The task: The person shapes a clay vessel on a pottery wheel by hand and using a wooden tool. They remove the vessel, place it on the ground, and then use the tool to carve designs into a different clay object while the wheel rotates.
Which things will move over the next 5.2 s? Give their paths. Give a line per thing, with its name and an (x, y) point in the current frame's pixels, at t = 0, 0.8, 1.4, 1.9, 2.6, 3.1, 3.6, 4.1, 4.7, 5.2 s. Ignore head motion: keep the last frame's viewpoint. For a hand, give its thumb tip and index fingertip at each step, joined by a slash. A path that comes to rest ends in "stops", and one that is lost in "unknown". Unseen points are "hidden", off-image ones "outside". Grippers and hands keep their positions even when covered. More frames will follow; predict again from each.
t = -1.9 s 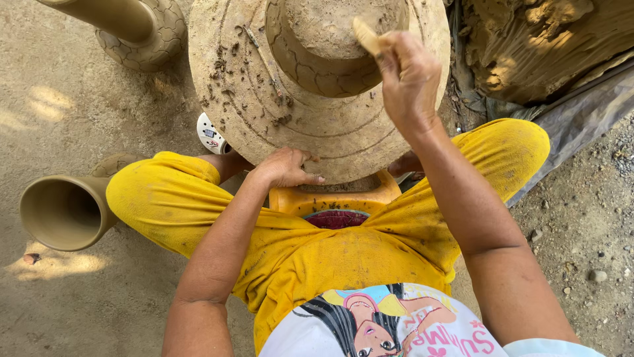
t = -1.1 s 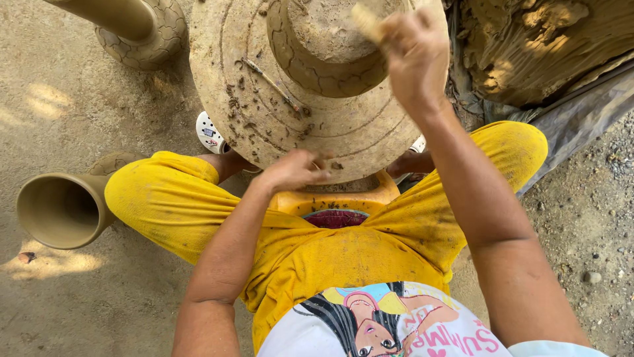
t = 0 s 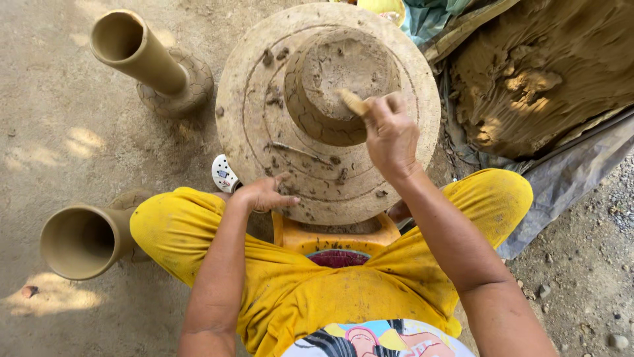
flat wooden tool: (356, 104) (363, 102) (377, 99) (367, 100) (364, 107) (371, 96) (402, 81) (372, 99) (390, 81) (406, 67)
left hand: (296, 204)/(284, 172) (333, 232)/(334, 207) (294, 195)/(273, 204) (319, 212)/(308, 204) (303, 200)/(287, 198) (321, 210)/(314, 202) (289, 190)/(271, 184) (315, 205)/(299, 189) (322, 211)/(315, 191) (282, 184)/(260, 152)
right hand: (371, 111)/(374, 108) (379, 103)/(379, 103) (384, 106)/(385, 103) (377, 106)/(377, 105) (378, 117)/(379, 115) (382, 105)/(382, 105) (406, 91)/(405, 90) (384, 106)/(385, 107) (398, 92)/(399, 92) (414, 76)/(413, 66)

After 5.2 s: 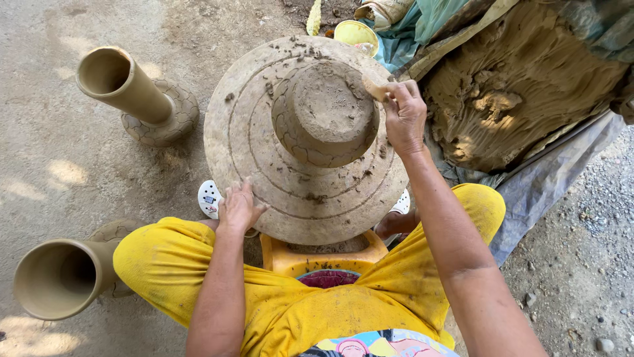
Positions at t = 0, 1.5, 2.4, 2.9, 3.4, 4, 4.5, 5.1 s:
round pottery wheel: (311, 141) (309, 145) (309, 135) (305, 135) (314, 136) (306, 130) stops
squat patterned clay vessel: (326, 113) (323, 116) (321, 105) (320, 105) (328, 107) (314, 98) (313, 107) (323, 105)
flat wooden tool: (377, 91) (378, 96) (336, 119) (369, 91) (353, 105) (336, 193) (328, 193) (341, 176)
left hand: (269, 207)/(246, 177) (269, 212)/(251, 193) (299, 222)/(291, 205) (300, 216)/(295, 203) (282, 206)/(265, 189) (277, 160)/(272, 165) (255, 165)/(247, 163) (266, 199)/(239, 168)
right hand: (385, 98)/(383, 90) (383, 105)/(380, 101) (353, 123)/(353, 120) (378, 100)/(377, 97) (360, 114)/(358, 115) (350, 197)/(345, 189) (340, 202)/(337, 185) (379, 111)/(388, 95)

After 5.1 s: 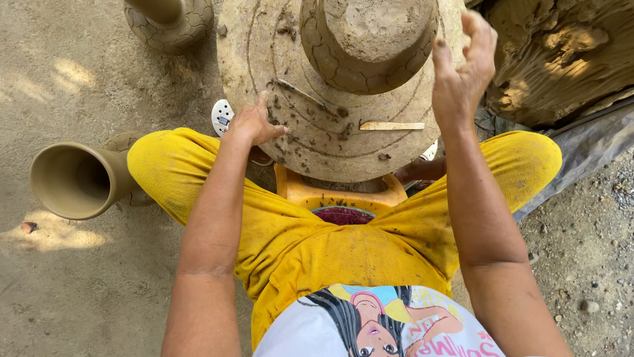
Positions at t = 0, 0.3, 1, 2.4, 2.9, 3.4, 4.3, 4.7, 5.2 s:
round pottery wheel: (344, 58) (338, 58) (337, 70) stops
left hand: (287, 133)/(259, 93) (291, 144)/(278, 115) (341, 105)/outside (354, 104)/(321, 2) (355, 102)/outside (356, 102)/outside (352, 55)/(339, 0) (332, 35)/(328, 2) (332, 36)/(324, 36)
right hand: (444, 44)/(460, 24) (361, 23)/outside (358, 47)/outside (354, 69)/outside (348, 52)/outside (374, 55)/(375, 38) (373, 44)/(371, 35) (368, 56)/(367, 52) (368, 133)/(360, 127)

